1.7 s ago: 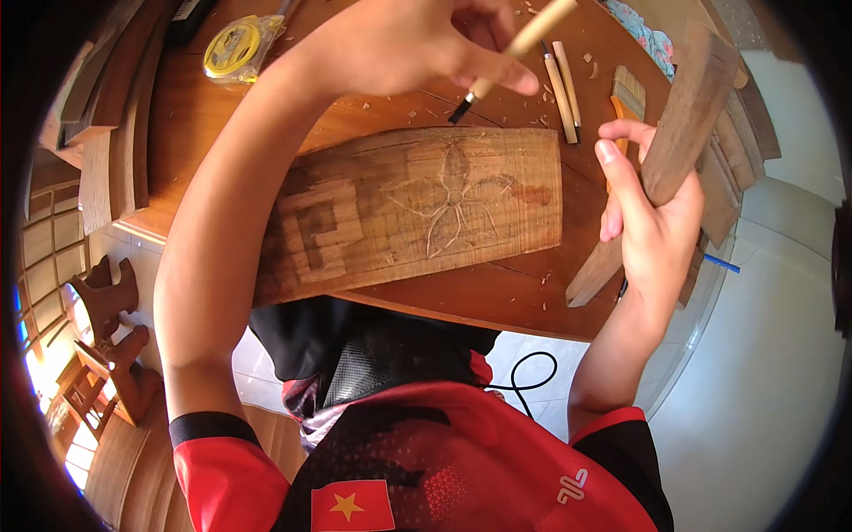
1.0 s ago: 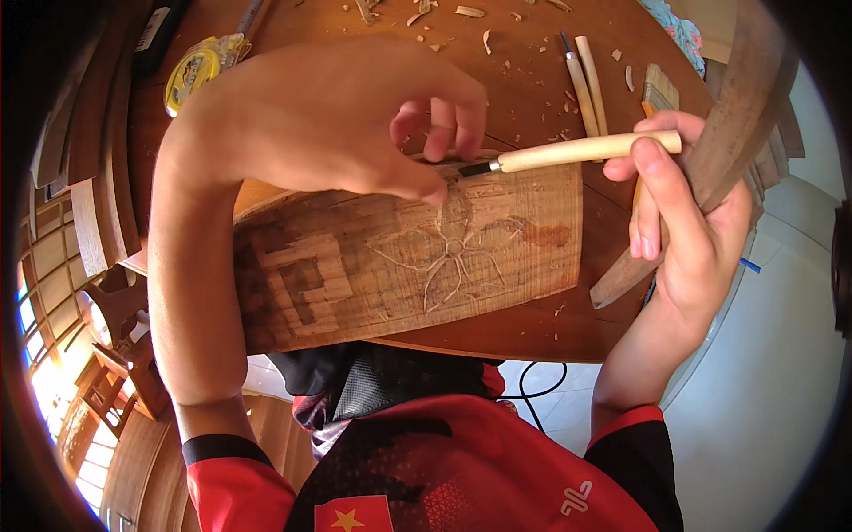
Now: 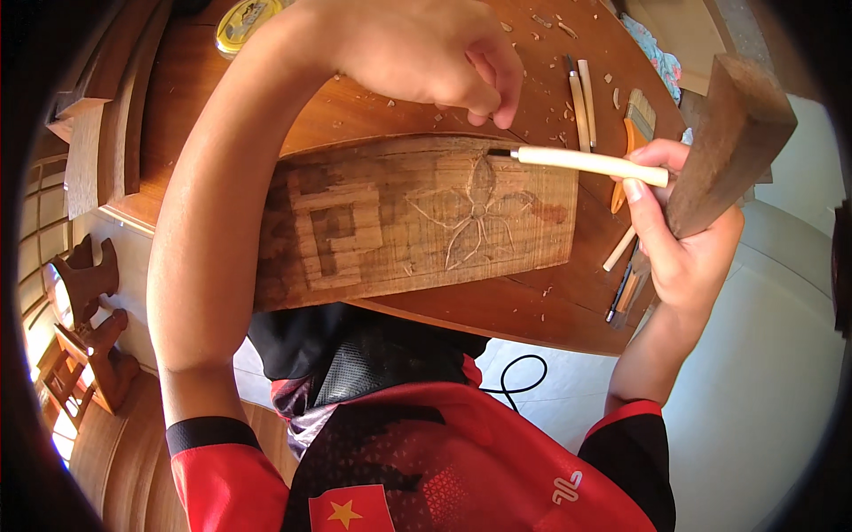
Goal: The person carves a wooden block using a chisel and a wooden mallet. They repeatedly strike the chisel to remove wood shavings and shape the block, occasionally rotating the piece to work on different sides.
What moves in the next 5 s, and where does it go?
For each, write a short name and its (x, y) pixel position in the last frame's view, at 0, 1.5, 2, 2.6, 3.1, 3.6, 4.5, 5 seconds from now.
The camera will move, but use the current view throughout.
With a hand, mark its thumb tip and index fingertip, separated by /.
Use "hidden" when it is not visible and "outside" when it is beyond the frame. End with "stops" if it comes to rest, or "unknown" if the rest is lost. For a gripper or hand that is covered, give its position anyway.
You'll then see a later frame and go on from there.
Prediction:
chisel with pale wooden handle: (579, 161) (579, 167) (586, 177) (599, 169) (600, 170) (600, 174) (589, 171) (587, 168)
long dark wooden mallet stick: (706, 180) (701, 213) (692, 207) (693, 194) (693, 196) (672, 268) (653, 265) (666, 258)
left hand: (506, 103)/(507, 120) (513, 124)/(518, 118) (576, 154)/(571, 143) (568, 181)/(570, 159) (567, 179)/(568, 157) (569, 174)/(580, 165) (568, 173)/(574, 163) (555, 168)/(558, 156)
right hand: (634, 183)/(635, 158) (637, 198)/(635, 178) (644, 201)/(636, 194) (646, 177)/(634, 169) (647, 173)/(639, 160) (683, 262)/(664, 219) (671, 248)/(646, 219) (677, 237)/(656, 209)

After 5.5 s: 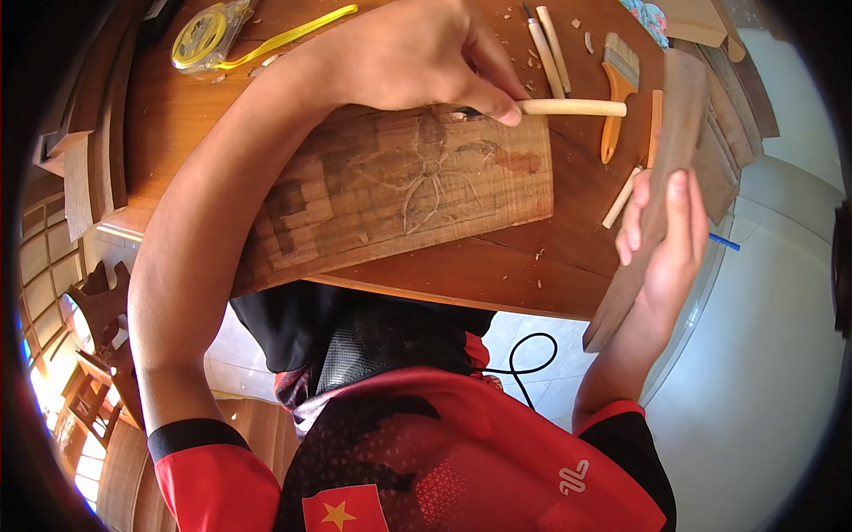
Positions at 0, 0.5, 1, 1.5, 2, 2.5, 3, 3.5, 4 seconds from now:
chisel with pale wooden handle: (546, 106) (560, 96) (553, 74) (550, 87) (538, 101) (549, 79) (541, 83) (543, 88) (536, 95)
long dark wooden mallet stick: (659, 202) (659, 194) (654, 195) (632, 202) (626, 215) (632, 208) (632, 192) (632, 186) (618, 193)
left hand: (512, 110)/(514, 97) (535, 104)/(531, 98) (521, 107)/(521, 95) (524, 112)/(527, 100) (507, 111)/(506, 105) (514, 94)/(513, 93) (518, 95)/(508, 90) (515, 100)/(503, 94) (516, 108)/(501, 98)
right hand: (671, 169)/(642, 168) (681, 166)/(652, 141) (676, 175)/(643, 147) (662, 184)/(632, 147) (651, 197)/(626, 162) (656, 187)/(623, 165) (649, 164)/(616, 138) (656, 147)/(624, 127) (643, 156)/(613, 135)

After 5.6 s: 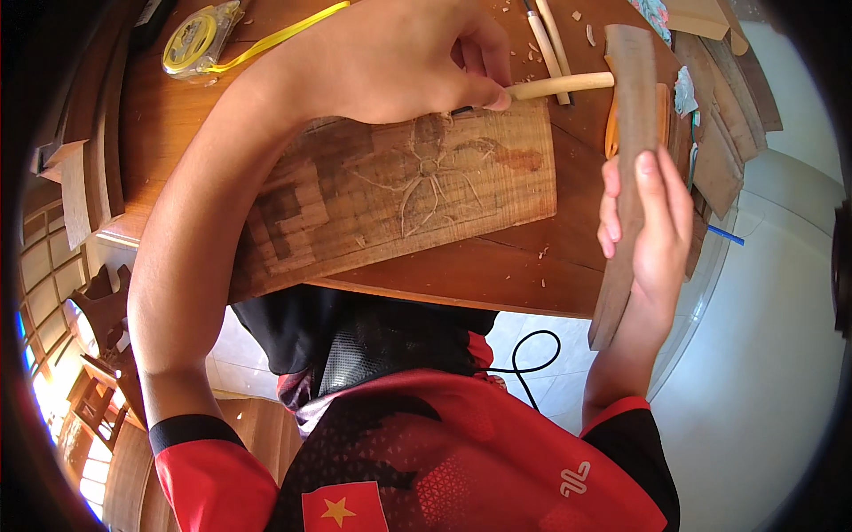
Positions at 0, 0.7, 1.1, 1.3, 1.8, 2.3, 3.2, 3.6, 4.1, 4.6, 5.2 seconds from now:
chisel with pale wooden handle: (535, 89) (534, 86) (531, 85) (545, 88) (532, 88) (524, 95) (489, 16) outside (555, 70) (529, 27) (286, 30)
long dark wooden mallet stick: (631, 186) (627, 192) (641, 186) (639, 185) (627, 190) (617, 189) (500, 105) (669, 115) (651, 168) (652, 200) (549, 115)
left hand: (509, 93)/(502, 80) (517, 90)/(504, 84) (519, 95)/(502, 84) (521, 92)/(506, 83) (513, 97)/(505, 84) (512, 98)/(502, 89) (404, 10)/outside (476, 6)/(454, 9) (527, 99)/(519, 87) (497, 46)/(486, 44) (259, 89)/(264, 74)
right hand: (648, 150)/(614, 135) (647, 159)/(616, 133) (660, 150)/(627, 125) (657, 151)/(626, 125) (659, 154)/(629, 126) (641, 151)/(611, 146) (451, 126)/(486, 75) (622, 60)/(639, 53) (669, 145)/(620, 120) (640, 183)/(612, 171) (556, 70)/(450, 53)

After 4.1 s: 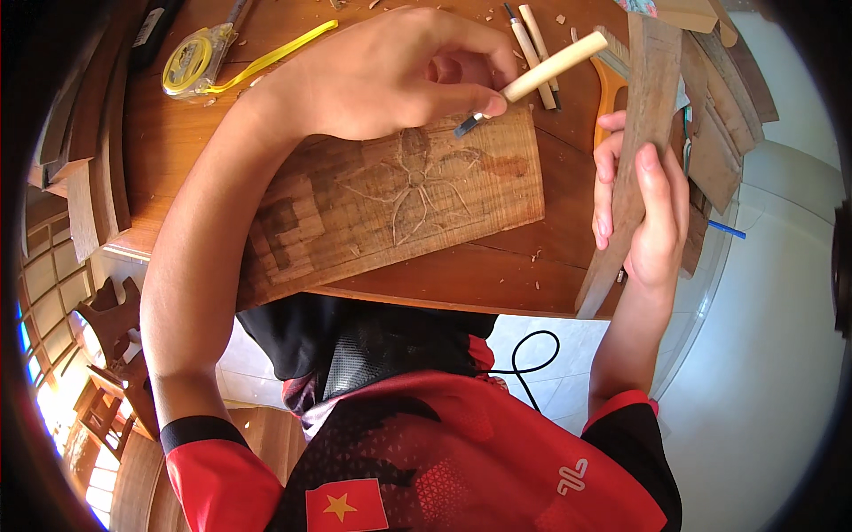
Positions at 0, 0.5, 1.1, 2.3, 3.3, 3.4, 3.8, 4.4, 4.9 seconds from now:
chisel with pale wooden handle: (535, 77) (508, 36) (279, 53) (159, 288) (540, 97) (543, 99) (546, 112) (545, 114) (534, 113)
long dark wooden mallet stick: (636, 166) (639, 198) (524, 123) (613, 185) (627, 208) (627, 205) (671, 211) (630, 213) (619, 215)
left hand: (509, 107)/(502, 96) (478, 57)/(469, 55) (256, 110)/(261, 95) (162, 297)/(161, 248) (495, 114)/(503, 93) (497, 115)/(504, 94) (494, 119)/(501, 99) (503, 120)/(513, 100) (497, 120)/(509, 99)
right hand: (651, 142)/(605, 121) (625, 182)/(598, 172) (525, 79)/(431, 69) (643, 145)/(576, 151) (645, 194)/(597, 198) (647, 194)/(599, 195) (700, 195)/(650, 168) (671, 180)/(620, 160) (675, 173)/(631, 140)

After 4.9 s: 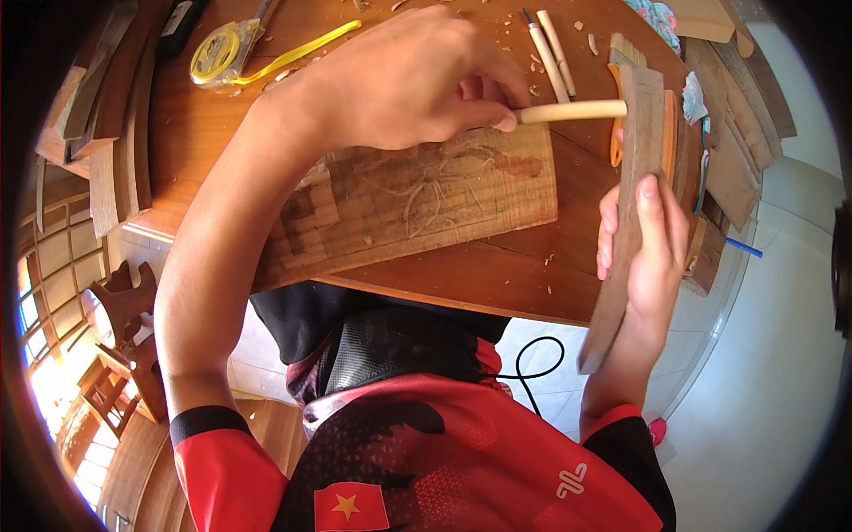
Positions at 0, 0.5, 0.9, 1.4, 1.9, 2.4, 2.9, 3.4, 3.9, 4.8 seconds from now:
chisel with pale wooden handle: (543, 113) (535, 114) (534, 113) (533, 114) (531, 110) (462, 77) (422, 24) (399, 47) (400, 49) (453, 50)
long dark wooden mallet stick: (628, 219) (626, 214) (622, 211) (626, 210) (613, 206) (623, 210) (547, 145) (503, 132) (486, 130) (573, 162)
left hand: (507, 120)/(520, 100) (502, 120)/(510, 103) (502, 120)/(506, 101) (496, 121)/(502, 101) (475, 120)/(491, 103) (454, 93)/(456, 84) (415, 38)/(425, 30) (406, 27)/(409, 13) (400, 27)/(398, 14) (450, 52)/(452, 46)
right hand: (685, 177)/(642, 144) (668, 172)/(628, 145) (664, 166)/(624, 169) (647, 161)/(608, 169) (650, 151)/(609, 163) (656, 156)/(602, 130) (494, 148)/(521, 108) (452, 127)/(483, 95) (454, 134)/(486, 105) (519, 145)/(528, 139)

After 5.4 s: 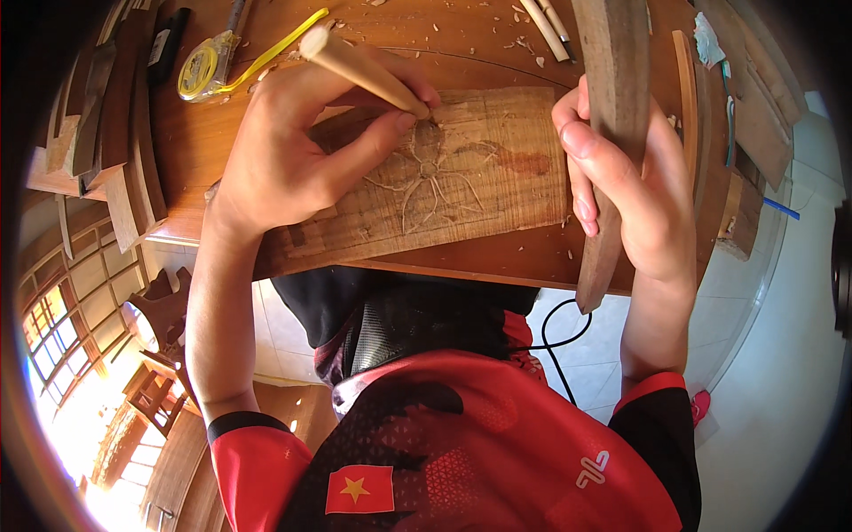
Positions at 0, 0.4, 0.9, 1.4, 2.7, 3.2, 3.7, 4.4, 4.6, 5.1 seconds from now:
chisel with pale wooden handle: (373, 80) (448, 93) (459, 101) (425, 97) hidden (412, 91) (395, 130) (375, 184) (334, 142) (357, 109)
long dark wooden mallet stick: (612, 126) (610, 102) (584, 86) (545, 101) (489, 143) (593, 98) (450, 120) (553, 141) (544, 165) (553, 143)
left hand: (390, 120)/(414, 107) (408, 124)/(430, 110) (426, 128)/(438, 100) (418, 137)/(425, 110) (426, 125)/(427, 102) (429, 128)/(422, 106) (420, 130)/(416, 108) (402, 154)/(405, 126) (383, 136)/(385, 113) (390, 127)/(385, 108)
right hand: (567, 134)/(572, 119) (655, 90)/(590, 43) (579, 168)/(581, 37) (589, 170)/(608, 62) (561, 205)/(575, 75) (620, 170)/(654, 12) (527, 200)/(532, 91) (579, 212)/(587, 136) (560, 217)/(571, 166) (578, 200)/(588, 146)

